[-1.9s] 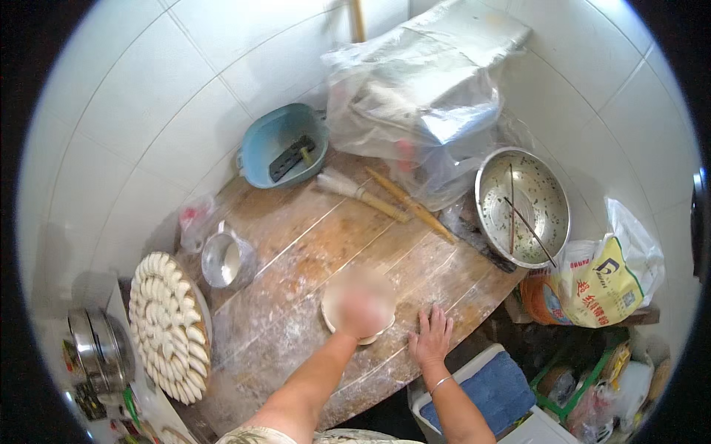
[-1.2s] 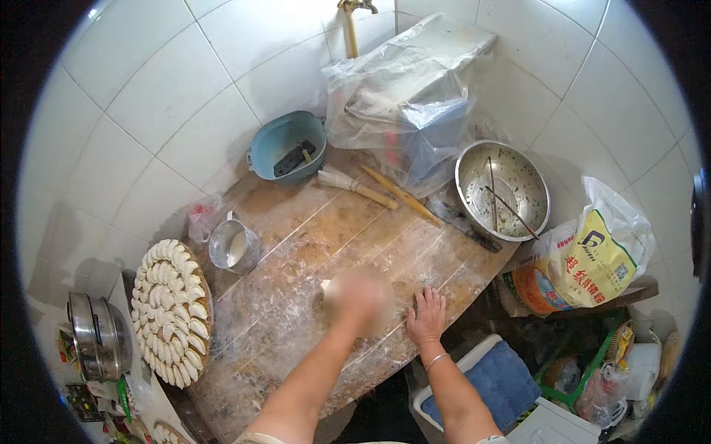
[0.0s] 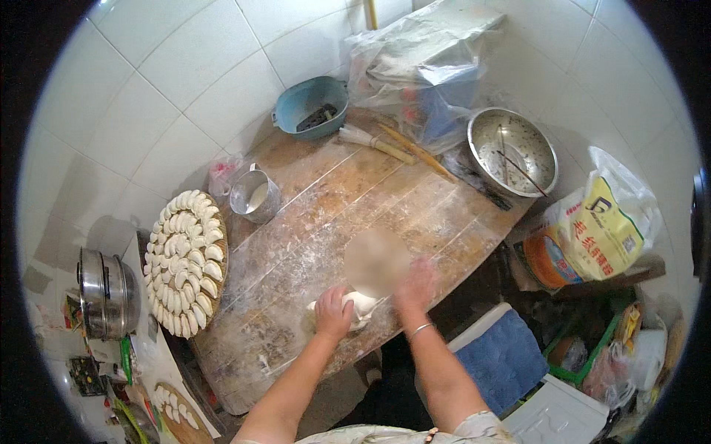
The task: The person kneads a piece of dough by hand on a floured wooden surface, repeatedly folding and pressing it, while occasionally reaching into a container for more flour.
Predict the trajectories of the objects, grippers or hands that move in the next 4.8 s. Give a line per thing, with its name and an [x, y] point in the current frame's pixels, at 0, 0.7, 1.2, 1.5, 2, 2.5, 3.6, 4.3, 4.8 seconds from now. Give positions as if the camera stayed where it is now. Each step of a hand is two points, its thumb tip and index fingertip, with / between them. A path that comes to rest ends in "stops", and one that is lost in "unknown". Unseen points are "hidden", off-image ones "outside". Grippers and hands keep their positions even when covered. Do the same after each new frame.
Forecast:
white dough lump: [344, 309] [344, 311] [349, 293] [381, 297] [375, 320] [386, 293] [398, 268] [390, 282] [406, 249]
left hand: [354, 303]/[344, 290] [363, 310]/[339, 291] [360, 265]/[354, 274] [360, 273]/[363, 278] [391, 329]/[392, 318] [411, 278]/[403, 279] [424, 257]/[419, 253] [410, 288]/[406, 278] [422, 217]/[418, 218]
right hand: [397, 275]/[416, 257] [399, 288]/[411, 269] [402, 296]/[413, 276] [403, 282]/[405, 277] [427, 288]/[433, 276] [422, 284]/[432, 266] [451, 258]/[463, 241] stops

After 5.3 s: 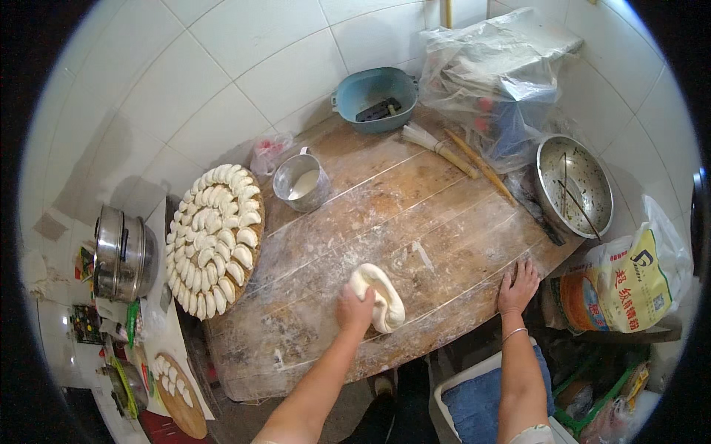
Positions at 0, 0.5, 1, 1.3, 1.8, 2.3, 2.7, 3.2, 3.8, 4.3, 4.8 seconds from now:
white dough lump: [377, 297] [380, 296] [378, 280] [382, 285] [385, 274] [388, 280] [390, 281] [399, 242] [398, 255] [398, 225] [363, 242]
left hand: [379, 289]/[357, 283] [381, 274]/[368, 261] [389, 253]/[378, 251] [399, 295]/[388, 276] [410, 257]/[399, 251] [412, 259]/[399, 263] [412, 275]/[404, 263] [407, 204]/[406, 213] [419, 263]/[415, 246] [401, 195]/[395, 208] [383, 247]/[370, 224]
right hand: [508, 274]/[521, 260] [506, 285]/[520, 269] [508, 277]/[520, 262] [510, 274]/[522, 259] [503, 288]/[517, 271] [503, 273]/[521, 259] [493, 286]/[517, 271] [492, 280]/[514, 267] [491, 284]/[515, 271] [494, 286]/[517, 271] [501, 281]/[522, 267]

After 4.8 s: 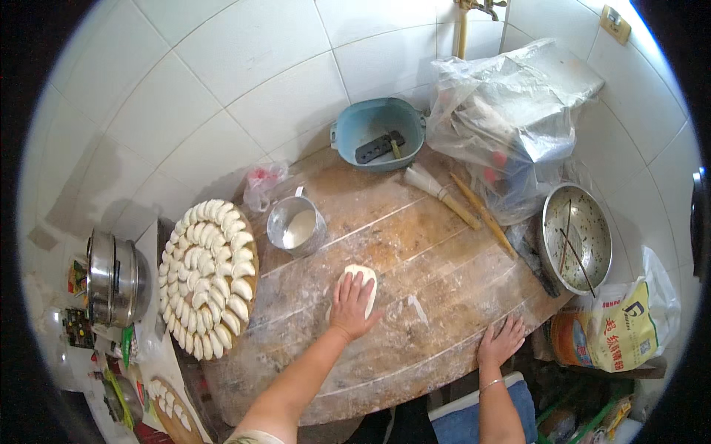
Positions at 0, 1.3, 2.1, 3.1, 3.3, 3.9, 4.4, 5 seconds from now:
white dough lump: [357, 292] [370, 309] [374, 304] [379, 307] [385, 307] [379, 276] [381, 301] [383, 260]
left hand: [377, 298]/[365, 274] [377, 289]/[368, 284] [367, 310]/[349, 299] [391, 262]/[377, 262] [397, 311]/[385, 294] [390, 239]/[380, 239] [400, 303]/[392, 290] [389, 220]/[383, 228]

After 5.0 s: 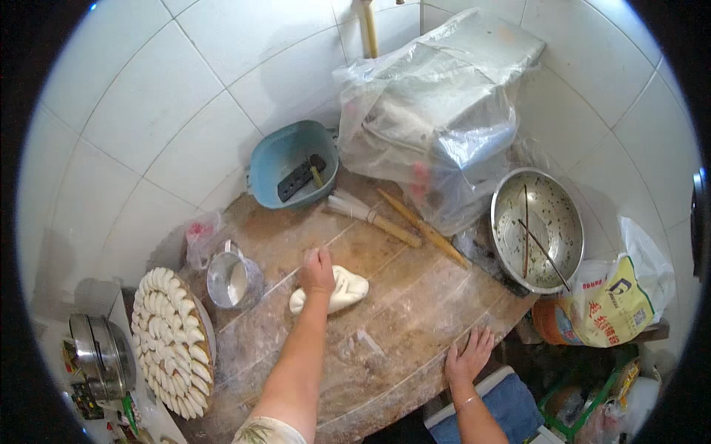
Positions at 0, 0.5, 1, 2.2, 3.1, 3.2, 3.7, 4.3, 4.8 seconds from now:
white dough lump: [331, 291] [318, 342] [295, 371] [316, 377] [326, 352] [318, 358] [316, 344] [321, 359] [326, 326]
left hand: [327, 249]/[324, 256] [290, 308]/[299, 306] [291, 351]/[288, 341] [329, 366]/[322, 356] [324, 323]/[324, 326] [335, 338]/[331, 336] [345, 327]/[336, 316] [347, 358]/[339, 348] [338, 283]/[331, 280]
right hand: [455, 345]/[478, 327] [453, 338]/[475, 320] [459, 334]/[479, 317] [460, 331]/[480, 314] [459, 333]/[478, 316] [460, 332]/[479, 315] [460, 347]/[480, 328] [460, 337]/[480, 319] [461, 347]/[482, 328]

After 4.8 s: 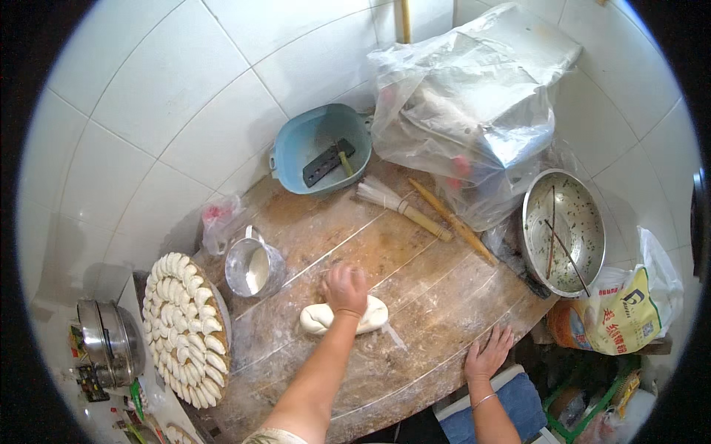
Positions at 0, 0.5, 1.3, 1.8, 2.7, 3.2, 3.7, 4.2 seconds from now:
white dough lump: [344, 316] [353, 305] [352, 277] [352, 277] [356, 275] [357, 342] [359, 340] [343, 354]
left hand: [359, 273]/[352, 269] [340, 320]/[335, 295] [270, 267]/[267, 264] [282, 274]/[281, 269] [350, 299]/[344, 268] [387, 344]/[374, 320] [377, 300]/[368, 283] [371, 365]/[364, 349]
right hand: [477, 342]/[498, 324] [474, 338]/[495, 320] [450, 311]/[473, 292] [447, 313]/[470, 292] [439, 312]/[462, 292] [439, 317]/[461, 296] [447, 317]/[466, 296] [442, 336]/[464, 314]

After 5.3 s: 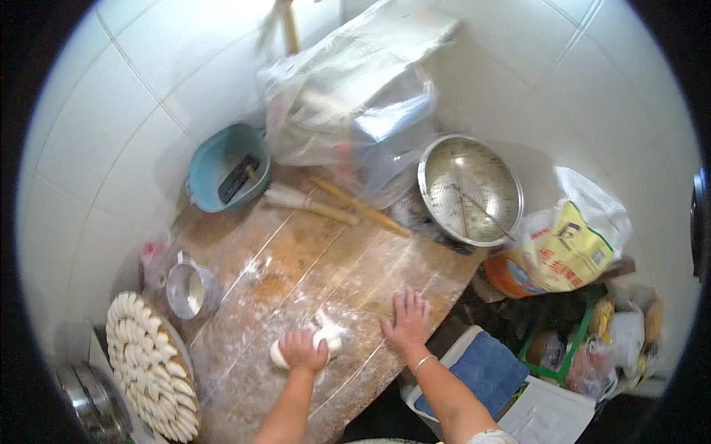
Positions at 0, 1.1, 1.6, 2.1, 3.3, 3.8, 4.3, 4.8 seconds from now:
white dough lump: [304, 350] [308, 331] [299, 321] [298, 358] [299, 331] [301, 355] [293, 321] [296, 353]
left hand: [324, 341]/[313, 336] [333, 315]/[323, 309] [291, 294]/[289, 302] [306, 337]/[291, 327] [287, 302]/[284, 310] [321, 355]/[313, 341] [298, 287]/[293, 292] [324, 343]/[313, 337]
right hand: [384, 318]/[399, 294] [389, 322]/[402, 297] [388, 317]/[400, 293] [389, 311]/[401, 289] [389, 302]/[402, 279] [396, 320]/[410, 294] [390, 324]/[406, 295] [394, 319]/[409, 293]

